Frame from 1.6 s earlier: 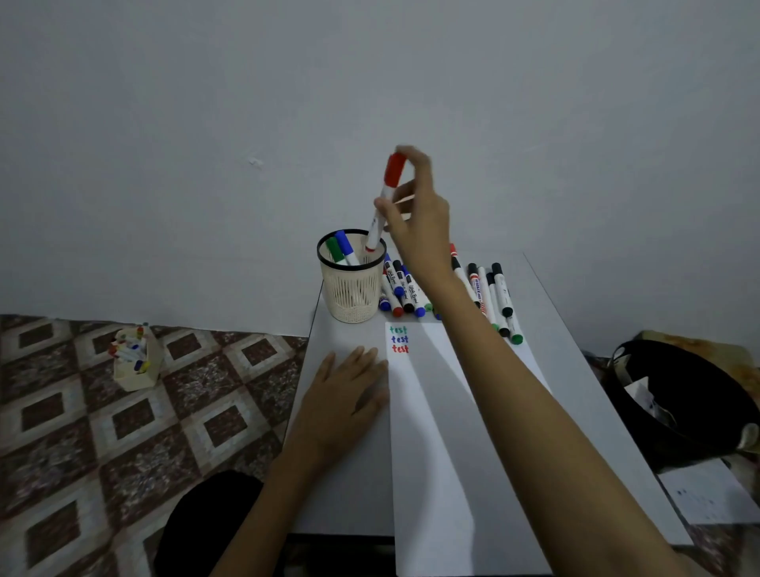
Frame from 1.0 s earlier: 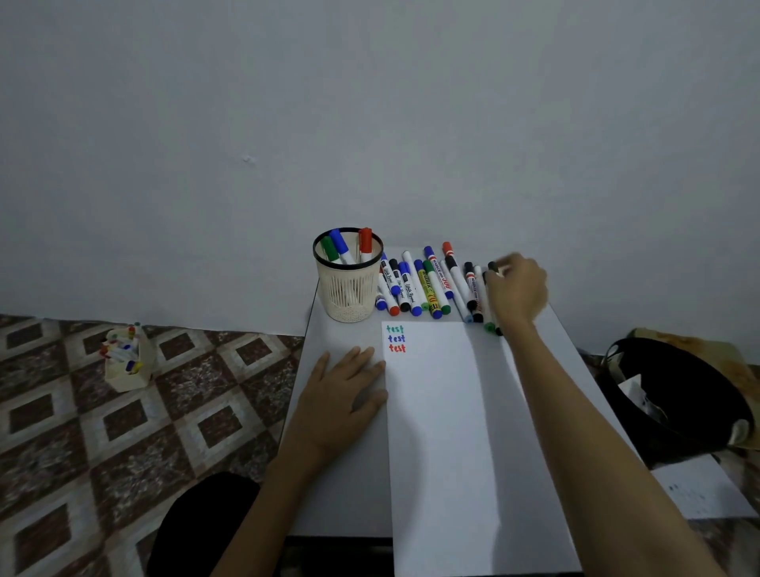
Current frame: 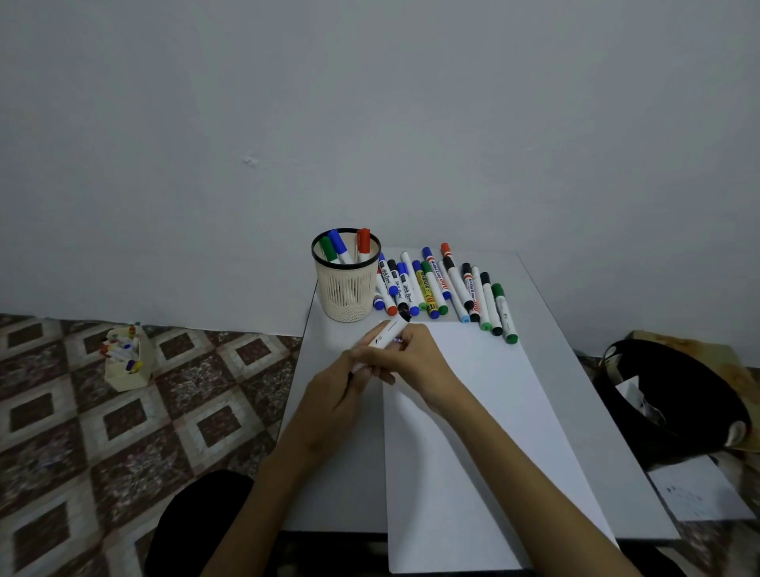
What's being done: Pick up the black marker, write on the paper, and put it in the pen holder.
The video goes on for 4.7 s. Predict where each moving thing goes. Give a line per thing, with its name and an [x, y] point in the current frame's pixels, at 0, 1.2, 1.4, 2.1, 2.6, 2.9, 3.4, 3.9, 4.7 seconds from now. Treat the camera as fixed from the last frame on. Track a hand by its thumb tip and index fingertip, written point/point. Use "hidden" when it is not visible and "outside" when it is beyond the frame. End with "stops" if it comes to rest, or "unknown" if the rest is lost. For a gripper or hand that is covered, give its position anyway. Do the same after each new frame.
black-capped white marker: [382, 339] [439, 320] [434, 323] [422, 329] [425, 327] [433, 326] stops
left hand: [368, 363]/[377, 353] [380, 384]/[378, 368] [384, 386]/[379, 369] [384, 386]/[383, 369] [385, 385]/[384, 367] [385, 386]/[384, 367] [384, 384]/[382, 367] [385, 385]/[384, 368] [365, 383]/[383, 366]
right hand: [356, 353]/[358, 349] [408, 318]/[411, 311] [396, 322]/[413, 324] [388, 340]/[400, 334] [391, 340]/[403, 335] [396, 336]/[410, 331] [396, 336]/[407, 331] [396, 336]/[411, 331] [400, 337]/[415, 332]

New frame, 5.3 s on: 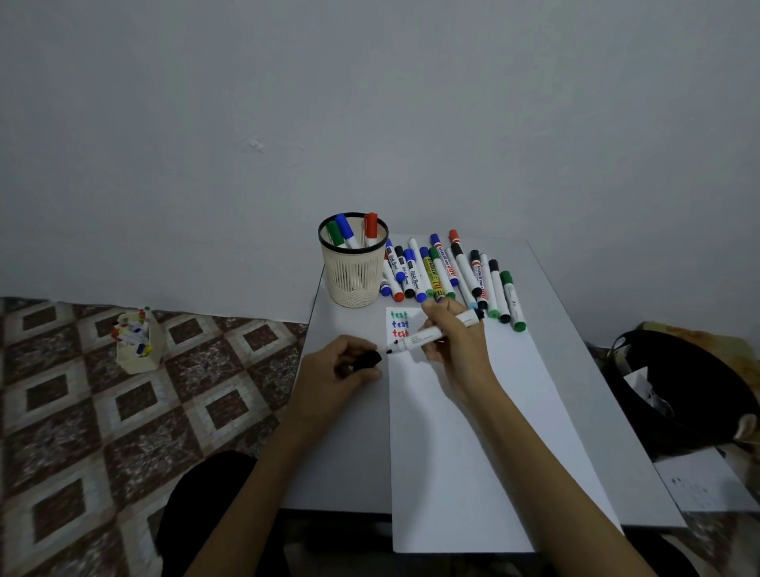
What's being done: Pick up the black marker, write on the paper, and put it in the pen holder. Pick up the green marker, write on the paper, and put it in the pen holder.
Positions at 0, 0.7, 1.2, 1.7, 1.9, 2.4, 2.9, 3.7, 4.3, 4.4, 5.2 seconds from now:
black-capped white marker: [435, 332] [391, 360] [387, 366] [407, 274] [410, 180] [353, 234] stops
green-capped white marker: [513, 301] [513, 301] [513, 301] [513, 301] [513, 301] [517, 279] [519, 266] [393, 332] [420, 310] [452, 298] [437, 328]
left hand: [379, 369]/[376, 347] [369, 365]/[372, 346] [375, 368]/[375, 352] [382, 367]/[368, 317] [388, 374]/[388, 338] [387, 375]/[392, 345] [389, 374]/[389, 338] [374, 353]/[379, 346] [378, 351]/[378, 347] [382, 362]/[379, 351] [392, 377]/[387, 363]
right hand: [423, 304]/[431, 325] [400, 366]/[394, 353] [394, 363]/[384, 368] [411, 278]/[406, 267] [405, 183]/[442, 126] [462, 233]/[463, 215] [512, 271]/[517, 266] [362, 340]/[371, 336] [390, 309]/[399, 311] [424, 289]/[433, 294] [401, 333]/[418, 330]

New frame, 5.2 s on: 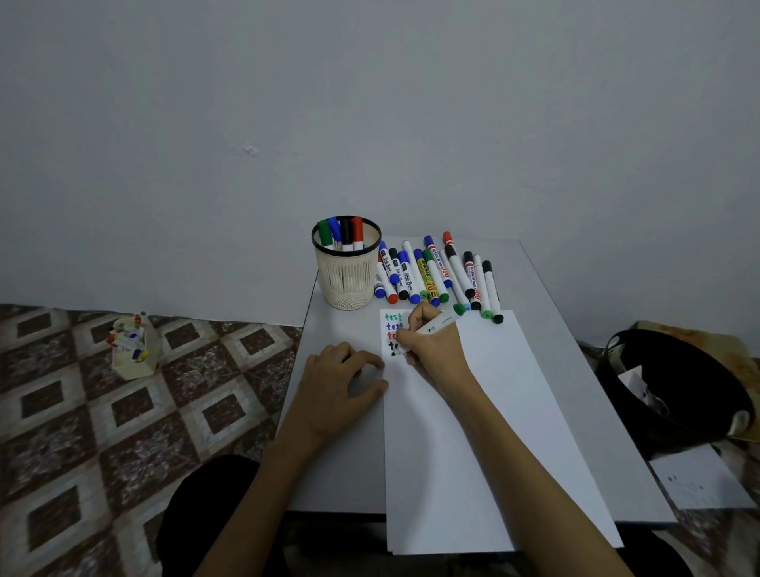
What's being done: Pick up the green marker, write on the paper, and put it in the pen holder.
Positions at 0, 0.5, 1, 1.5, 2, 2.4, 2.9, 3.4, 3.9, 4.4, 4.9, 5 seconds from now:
green-capped white marker: [430, 328] [429, 328] [428, 329] [431, 327] [435, 326] [436, 323] [442, 328] [421, 332] [399, 335] [378, 352] [384, 352] [383, 347]
left hand: [386, 377]/[381, 364] [385, 377]/[386, 363] [387, 377]/[385, 365] [387, 377]/[386, 363] [388, 377]/[385, 362] [373, 374]/[385, 355] [363, 362]/[364, 339] [365, 360]/[366, 340] [358, 354]/[358, 334] [355, 359]/[359, 341] [366, 357]/[365, 343] [366, 356]/[364, 339]
right hand: [395, 335]/[411, 331] [395, 335]/[408, 330] [398, 338]/[411, 334] [401, 335]/[415, 333] [402, 333]/[417, 332] [401, 334]/[416, 335] [437, 292]/[416, 312] [401, 314]/[412, 330] [394, 332]/[381, 326] [383, 357]/[378, 347] [379, 359]/[372, 350] [375, 360]/[368, 346]

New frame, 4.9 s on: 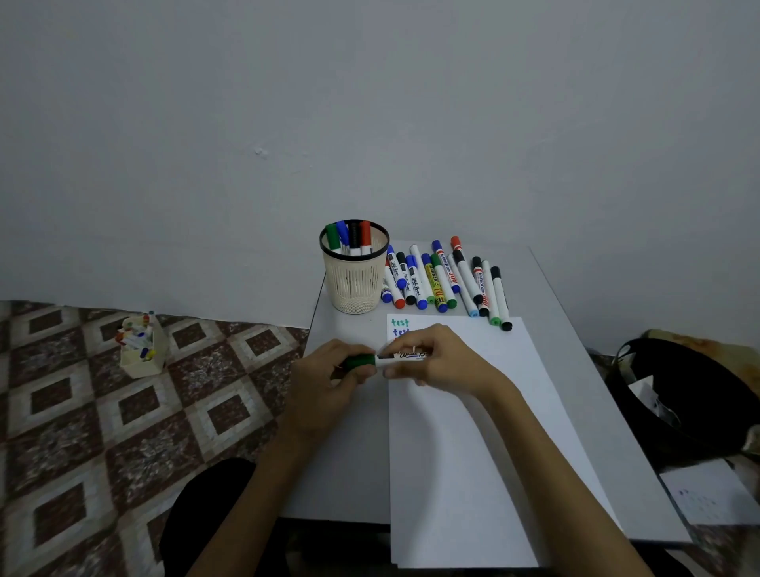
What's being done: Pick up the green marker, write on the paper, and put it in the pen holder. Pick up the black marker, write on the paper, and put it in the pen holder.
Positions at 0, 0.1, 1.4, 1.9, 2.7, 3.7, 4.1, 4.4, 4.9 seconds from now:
green-capped white marker: [391, 358] [390, 353] [372, 240] stops
black-capped printed white marker: [500, 297] [500, 297] [499, 295] [466, 294] [405, 338] [452, 336] [442, 341] stops
left hand: [372, 363]/[371, 349] [372, 362]/[370, 344] [389, 381]/[387, 350] [390, 370]/[367, 315] [374, 358]/[382, 354] [394, 384]/[387, 363] stops
right hand: [385, 365]/[378, 355] [381, 366]/[374, 352] [506, 303]/[505, 307] [467, 296]/[474, 280] [378, 351]/[375, 347] [403, 332]/[424, 341] [400, 345]/[413, 348] [395, 352]/[408, 351] [396, 352]/[409, 350]

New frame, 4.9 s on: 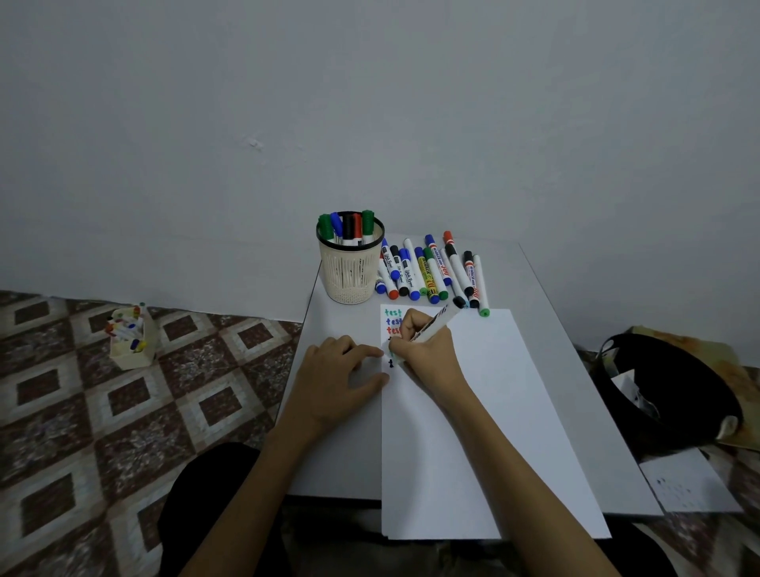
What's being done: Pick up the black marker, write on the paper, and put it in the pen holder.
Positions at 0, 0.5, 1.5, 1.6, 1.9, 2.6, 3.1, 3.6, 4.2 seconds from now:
black-capped printed white marker: [432, 326] [434, 328] [440, 326] [440, 326] [462, 326] [423, 334] [395, 336] [383, 345] [387, 319]
left hand: [387, 369]/[380, 349] [387, 369]/[380, 348] [391, 372]/[381, 348] [392, 373]/[382, 348] [361, 353]/[376, 334] [361, 350]/[363, 331] [358, 347]/[362, 329] [355, 350]/[357, 332] [373, 351]/[360, 306]
right hand: [389, 340]/[402, 338] [391, 339]/[404, 339] [402, 334]/[412, 335] [402, 336]/[411, 336] [408, 317]/[429, 328] [405, 337]/[407, 330] [400, 330]/[385, 325] [397, 341]/[404, 341] [384, 323]/[376, 315]

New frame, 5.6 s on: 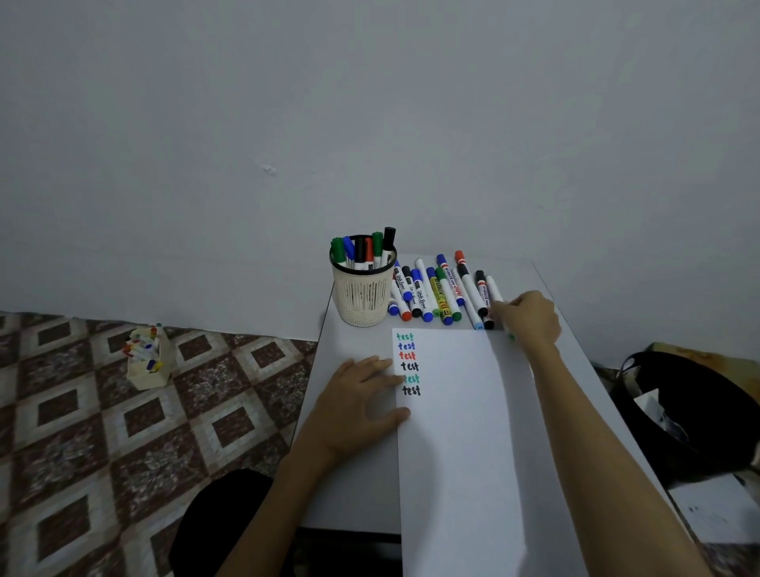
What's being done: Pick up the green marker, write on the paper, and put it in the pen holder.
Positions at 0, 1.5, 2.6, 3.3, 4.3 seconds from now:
slim white marker with green end: [498, 299] [466, 336] [460, 362] stops
left hand: [408, 408]/[404, 368] [401, 394]/[394, 366] [402, 406]/[396, 368] stops
right hand: [499, 308]/[508, 317] [441, 327]/[440, 324] [410, 377]/[426, 376] [407, 380]/[423, 381] [415, 378]/[431, 378]

